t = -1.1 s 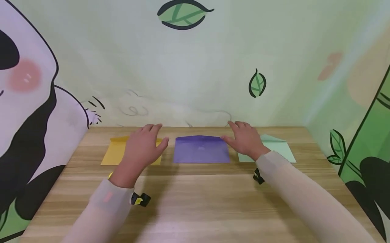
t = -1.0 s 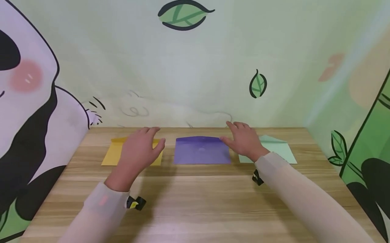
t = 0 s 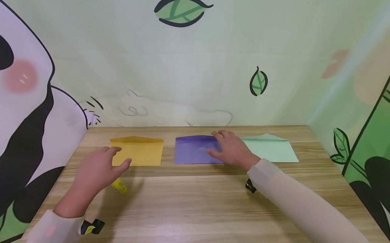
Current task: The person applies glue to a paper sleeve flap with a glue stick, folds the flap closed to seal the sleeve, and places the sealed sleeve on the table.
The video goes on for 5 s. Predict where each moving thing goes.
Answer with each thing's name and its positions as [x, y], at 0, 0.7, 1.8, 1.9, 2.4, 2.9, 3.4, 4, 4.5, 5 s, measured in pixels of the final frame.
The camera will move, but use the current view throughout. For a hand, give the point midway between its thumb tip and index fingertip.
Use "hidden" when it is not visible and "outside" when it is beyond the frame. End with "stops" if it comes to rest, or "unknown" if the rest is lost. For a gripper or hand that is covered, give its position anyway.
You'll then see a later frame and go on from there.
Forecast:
yellow glue stick: [119, 186] [119, 186] [121, 184] [124, 183] [148, 171] [160, 167] [169, 163] [184, 162] [196, 168] [199, 172]
yellow glue stick cap: [111, 177] [111, 177] [113, 176] [115, 175] [138, 165] [150, 162] [158, 160] [170, 162] [179, 166] [185, 170]
left hand: [129, 154] [126, 163] [125, 172] [126, 172] [148, 164] [158, 160] [166, 159] [178, 160] [185, 165] [189, 168]
right hand: [206, 141] [208, 144] [210, 145] [210, 144] [210, 147] [210, 148] [208, 152] [197, 157] [189, 167] [193, 170]

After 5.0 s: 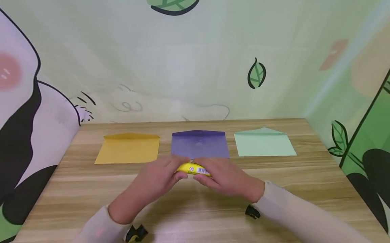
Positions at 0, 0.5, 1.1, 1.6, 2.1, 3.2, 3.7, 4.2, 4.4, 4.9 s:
yellow glue stick: [197, 169] [198, 172] [198, 178] [196, 181] [196, 189] [199, 178] [200, 187] [213, 169] [217, 163] [220, 165]
yellow glue stick cap: [182, 168] [184, 172] [184, 176] [182, 180] [182, 185] [188, 177] [186, 188] [157, 167] [146, 159] [131, 163]
left hand: [186, 165] [185, 170] [184, 174] [182, 179] [183, 186] [189, 172] [183, 183] unknown
right hand: [190, 167] [190, 170] [191, 176] [190, 178] [193, 182] [193, 175] [192, 185] unknown

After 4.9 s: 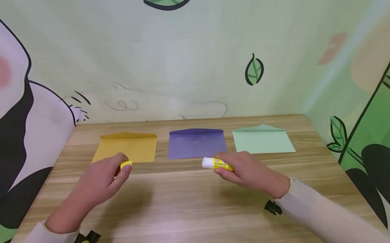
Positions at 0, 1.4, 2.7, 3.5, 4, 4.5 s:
yellow glue stick: [218, 164] [220, 165] [215, 161] [203, 174] [199, 175] [197, 172]
yellow glue stick cap: [126, 165] [116, 182] stops
left hand: [134, 163] [125, 180] [167, 171] [193, 173] [195, 170] [191, 168]
right hand: [211, 163] [212, 163] [209, 161] [200, 170] [199, 175] [202, 175]

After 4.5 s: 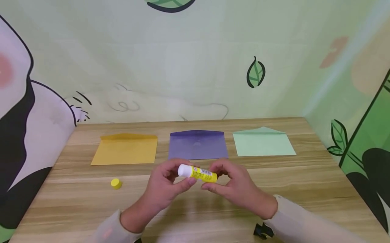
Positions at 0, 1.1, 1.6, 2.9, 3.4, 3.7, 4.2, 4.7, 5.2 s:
yellow glue stick: [198, 173] [195, 178] [196, 174] [195, 179] [196, 181] stops
left hand: [193, 169] [192, 171] [191, 171] [191, 175] [192, 176] stops
right hand: [203, 176] [206, 174] [202, 177] [202, 177] [202, 180] [206, 183] [203, 180] [201, 183] [200, 184]

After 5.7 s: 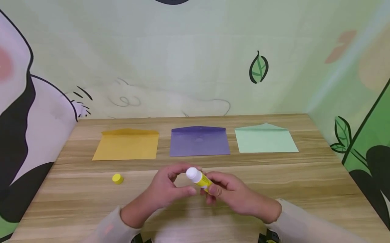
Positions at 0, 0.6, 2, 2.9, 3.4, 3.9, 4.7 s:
yellow glue stick: [200, 180] [206, 176] [210, 177] [209, 179] [208, 179] [208, 177] [211, 173]
purple paper envelope: [199, 141] [199, 141] [200, 141] [201, 148] [201, 153] [202, 159] [202, 160]
left hand: [196, 173] [179, 147] [178, 143] [178, 151] [178, 158] [178, 162] [176, 163]
right hand: [201, 181] [204, 177] [207, 178] [207, 181] [207, 180] [207, 179] [210, 173]

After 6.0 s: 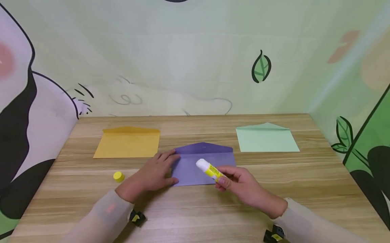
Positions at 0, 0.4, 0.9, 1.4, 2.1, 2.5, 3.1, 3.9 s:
yellow glue stick: [211, 171] [211, 170] [212, 169] [210, 163] [205, 156] [192, 154] [183, 157] [184, 159]
right hand: [211, 171] [211, 170] [210, 169] [208, 164] [203, 153] [191, 148] [181, 152] [182, 154]

